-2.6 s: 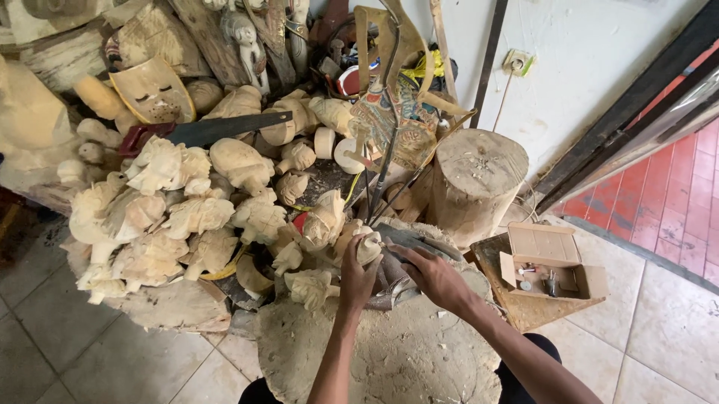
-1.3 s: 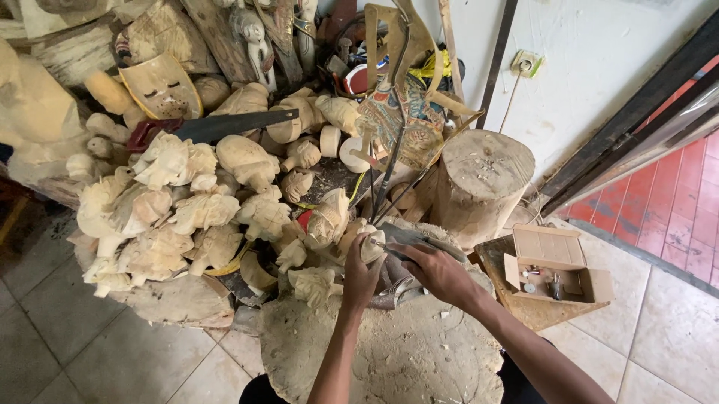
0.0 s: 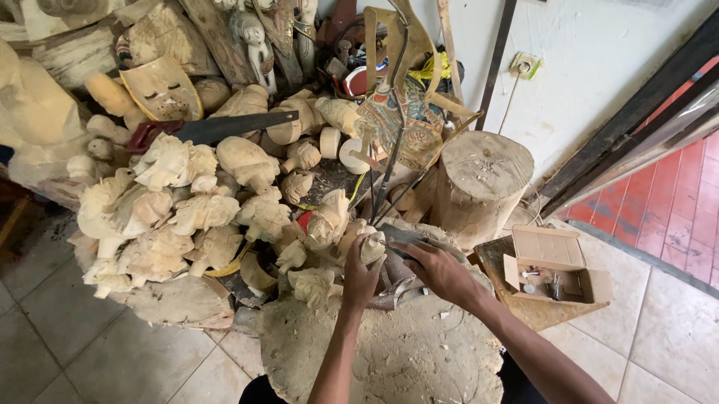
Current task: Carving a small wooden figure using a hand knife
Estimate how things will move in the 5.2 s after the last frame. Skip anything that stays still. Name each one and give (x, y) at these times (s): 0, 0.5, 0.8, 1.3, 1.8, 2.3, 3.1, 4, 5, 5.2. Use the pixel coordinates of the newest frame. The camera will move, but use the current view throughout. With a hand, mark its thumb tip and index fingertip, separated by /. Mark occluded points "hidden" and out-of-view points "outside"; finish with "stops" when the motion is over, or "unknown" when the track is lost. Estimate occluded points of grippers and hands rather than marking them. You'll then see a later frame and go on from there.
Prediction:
small carved wooden figure: (373, 247) (372, 245) (373, 244) (374, 247) (375, 255) (377, 255) (377, 255) (381, 255) stops
left hand: (387, 256)/(369, 233) (386, 254)/(366, 230) (384, 255)/(364, 232) (385, 261)/(369, 238) (381, 269)/(366, 246) (383, 269)/(371, 245) (382, 270)/(370, 248) (384, 269)/(374, 248) (393, 264)/(373, 252) (395, 268)/(373, 249)
right hand: (405, 263)/(390, 247) (405, 269)/(390, 250) (411, 263)/(399, 244) (405, 265)/(390, 248) (406, 272)/(392, 257) (410, 273)/(393, 256) (409, 273)/(391, 251) (410, 271)/(397, 256) (417, 271)/(401, 255) (418, 272)/(403, 256)

